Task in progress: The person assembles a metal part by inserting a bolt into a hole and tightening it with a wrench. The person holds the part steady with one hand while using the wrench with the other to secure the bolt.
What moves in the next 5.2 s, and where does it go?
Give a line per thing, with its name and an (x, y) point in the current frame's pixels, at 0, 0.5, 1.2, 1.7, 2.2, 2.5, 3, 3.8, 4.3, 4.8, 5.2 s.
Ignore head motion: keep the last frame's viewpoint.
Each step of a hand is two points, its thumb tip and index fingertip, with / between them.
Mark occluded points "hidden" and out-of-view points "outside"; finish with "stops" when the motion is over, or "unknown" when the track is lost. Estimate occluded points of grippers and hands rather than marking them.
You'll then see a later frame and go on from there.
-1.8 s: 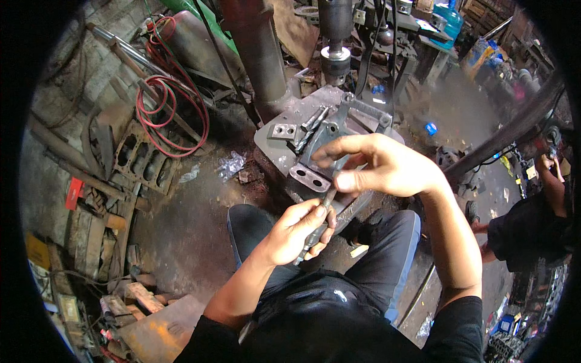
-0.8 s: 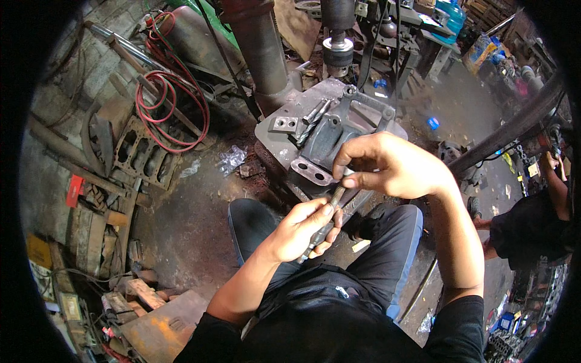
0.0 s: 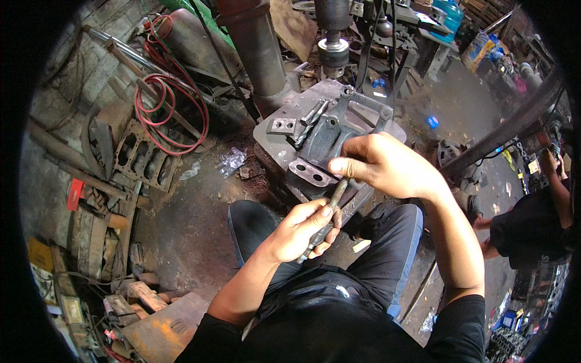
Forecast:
long threaded bolt with sleeve: (324, 222) (325, 222) (329, 219) (338, 227) (339, 221) (346, 223) (345, 223) (336, 221) (338, 220) (335, 213) (336, 213)
steel hex nut: hidden hidden hidden hidden hidden hidden hidden (300, 230) (304, 224) (307, 210) (305, 211)
left hand: (327, 205)/(338, 222) (328, 211)/(335, 225) (326, 212)/(335, 209) (343, 249)/(345, 224) (327, 240)/(333, 230) (329, 242)/(337, 236) (330, 240)/(340, 230) (324, 237)/(316, 218) (325, 232)/(318, 215) (331, 216)/(336, 205) (331, 217)/(333, 205)
right hand: (339, 175)/(346, 169) (338, 180)/(339, 171) (332, 201)/(330, 201) (346, 202)/(339, 209) (360, 194)/(353, 200) (361, 202)/(354, 200) (341, 233)/(340, 214) (377, 204)/(367, 204) (378, 205)/(365, 205) (376, 208)/(357, 212) (377, 207)/(365, 209)

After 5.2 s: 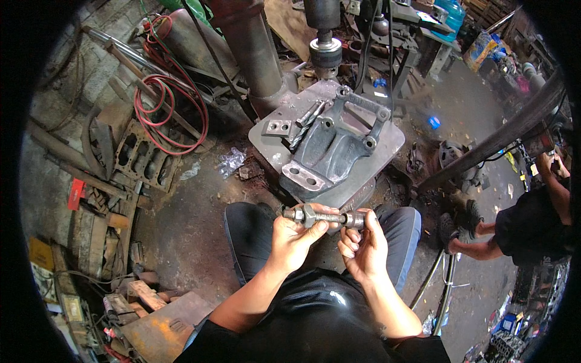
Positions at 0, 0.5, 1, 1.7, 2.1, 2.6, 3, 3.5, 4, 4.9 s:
long threaded bolt with sleeve: (330, 218) (336, 216) (336, 218) (335, 223) (334, 234) (322, 233) (322, 238) (290, 250) (257, 260) (273, 235)
small metal nut: hidden hidden hidden hidden hidden (385, 211) (366, 219) hidden hidden hidden
left hand: (324, 222)/(327, 210) (320, 225)/(314, 202) (321, 227)/(313, 205) (312, 231)/(311, 202) (327, 239)/(329, 237) (311, 238)/(318, 240) (313, 243)/(318, 246) (307, 258)/(309, 258) (250, 274)/(253, 267) outside
right hand: (372, 212)/(360, 213) (383, 209)/(369, 209) (383, 209)/(370, 210) (376, 212)/(369, 212) (355, 227)/(355, 219) (385, 219)/(384, 201) (367, 224)/(361, 210) (339, 226)/(346, 219) (282, 227)/(281, 211) (256, 191)/(261, 201)

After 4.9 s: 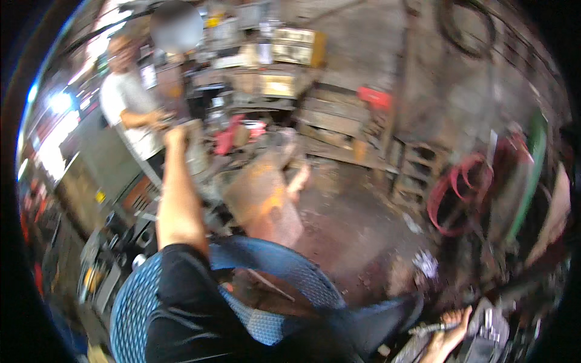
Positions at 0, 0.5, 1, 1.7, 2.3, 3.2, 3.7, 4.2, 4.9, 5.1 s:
long threaded bolt with sleeve: (438, 328) (439, 356) outside outside (445, 357) (444, 360) (449, 360) outside outside outside
silver open-ended wrench: hidden (335, 104) (493, 299) stops
steel hex nut: hidden (419, 354) outside hidden hidden hidden (466, 347) outside outside outside
left hand: (184, 122)/(179, 124) (308, 133)/(310, 132) (484, 303)/(486, 296) outside (442, 357)/(436, 359) (442, 362)/(446, 356) outside outside outside outside
right hand: (470, 309)/(463, 313) (481, 344)/(468, 349) outside outside outside outside outside outside outside outside

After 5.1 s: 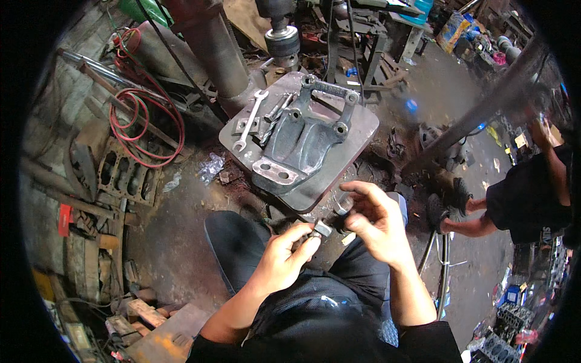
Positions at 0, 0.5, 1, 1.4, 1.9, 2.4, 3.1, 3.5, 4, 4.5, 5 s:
long threaded bolt with sleeve: (315, 234) (307, 233) (311, 238) (310, 245) (310, 249) (306, 251) (306, 250) (302, 251) (297, 250) (278, 244) (234, 219)
dark cast metal bracket: (303, 137) (303, 137) (303, 137) (303, 137) (303, 137) (303, 137) (303, 137) (303, 137) (299, 134) (280, 132) (290, 124)
steel hex nut: (343, 205) (352, 197) (340, 213) (340, 221) hidden hidden (337, 223) hidden hidden hidden hidden
left hand: (315, 240)/(319, 233) (308, 245)/(311, 239) (308, 248)/(310, 241) (310, 254)/(309, 244) (308, 260)/(309, 253) (304, 259)/(305, 256) (304, 257)/(304, 261) (302, 258)/(302, 263) (296, 256)/(295, 265) (278, 248)/(282, 252) (238, 226)/(243, 224)
right hand: (346, 214)/(347, 186) (348, 201)/(352, 185) (344, 211)/(341, 205) (339, 231)/(338, 222) (337, 238)/(339, 232) (329, 236)/(331, 227) (337, 228)/(335, 221) (297, 212)/(312, 181) (287, 179)/(292, 152) (253, 154)/(281, 140) (244, 170)/(267, 151)

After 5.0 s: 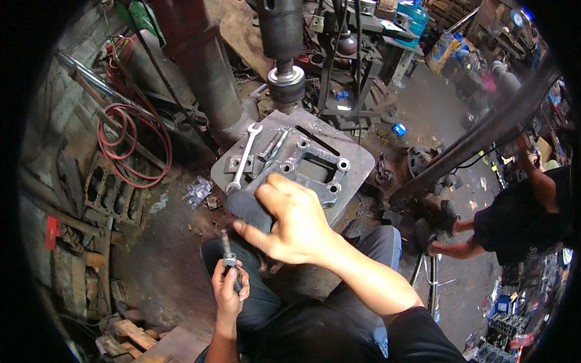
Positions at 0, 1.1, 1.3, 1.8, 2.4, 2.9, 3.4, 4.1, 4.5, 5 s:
long threaded bolt with sleeve: (230, 260) (355, 213) (375, 203) (388, 204) (324, 252) (251, 241) (260, 261) (265, 257) (273, 248) hidden
dark cast metal bracket: (292, 180) (330, 173) (336, 168) (338, 167) (353, 177) (349, 178) (347, 179) (337, 194) (338, 194) (343, 196)
left hand: (234, 268)/(238, 264) (364, 224)/(343, 199) (378, 211)/(356, 191) (373, 216)/(365, 192) (342, 257)/(328, 240) (269, 239)/(262, 239) (272, 257)/(266, 265) (277, 255)/(272, 264) (285, 248)/(282, 247) (292, 224)/(290, 219)
right hand: (245, 226)/(268, 206) (372, 207)/(377, 156) (384, 188)/(395, 169) (403, 194)/(386, 199) (419, 180)/(399, 191) (377, 180)/(384, 179) (374, 182)/(382, 183) (358, 214)/(372, 212) (359, 213)/(373, 205) (362, 219)/(382, 204)

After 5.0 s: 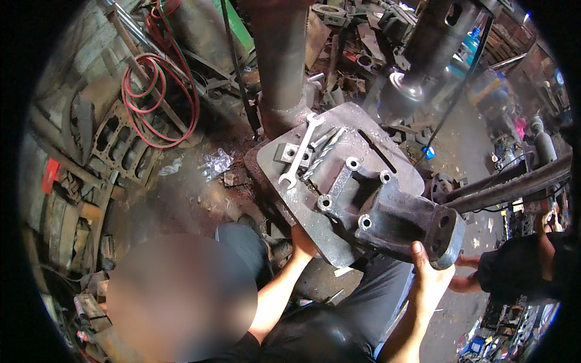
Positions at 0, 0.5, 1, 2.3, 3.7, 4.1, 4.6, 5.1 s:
dark cast metal bracket: (396, 216) (394, 219) (393, 229) (392, 232) (405, 219) (406, 220) (401, 223) (399, 223)
left hand: (320, 225)/(319, 219) (330, 233)/(328, 234) (326, 234)/(325, 234) (309, 230)/(308, 227) (315, 202)/(318, 190) (320, 196)/(322, 191) (322, 188)/(321, 182) (331, 193)/(327, 188)
right hand: (414, 244)/(429, 233) (419, 251)/(436, 241) (417, 262)/(431, 258) (414, 262)/(431, 255) (407, 234)/(417, 234) (409, 234)/(416, 234) (395, 248)/(408, 251) (392, 249)/(407, 247)

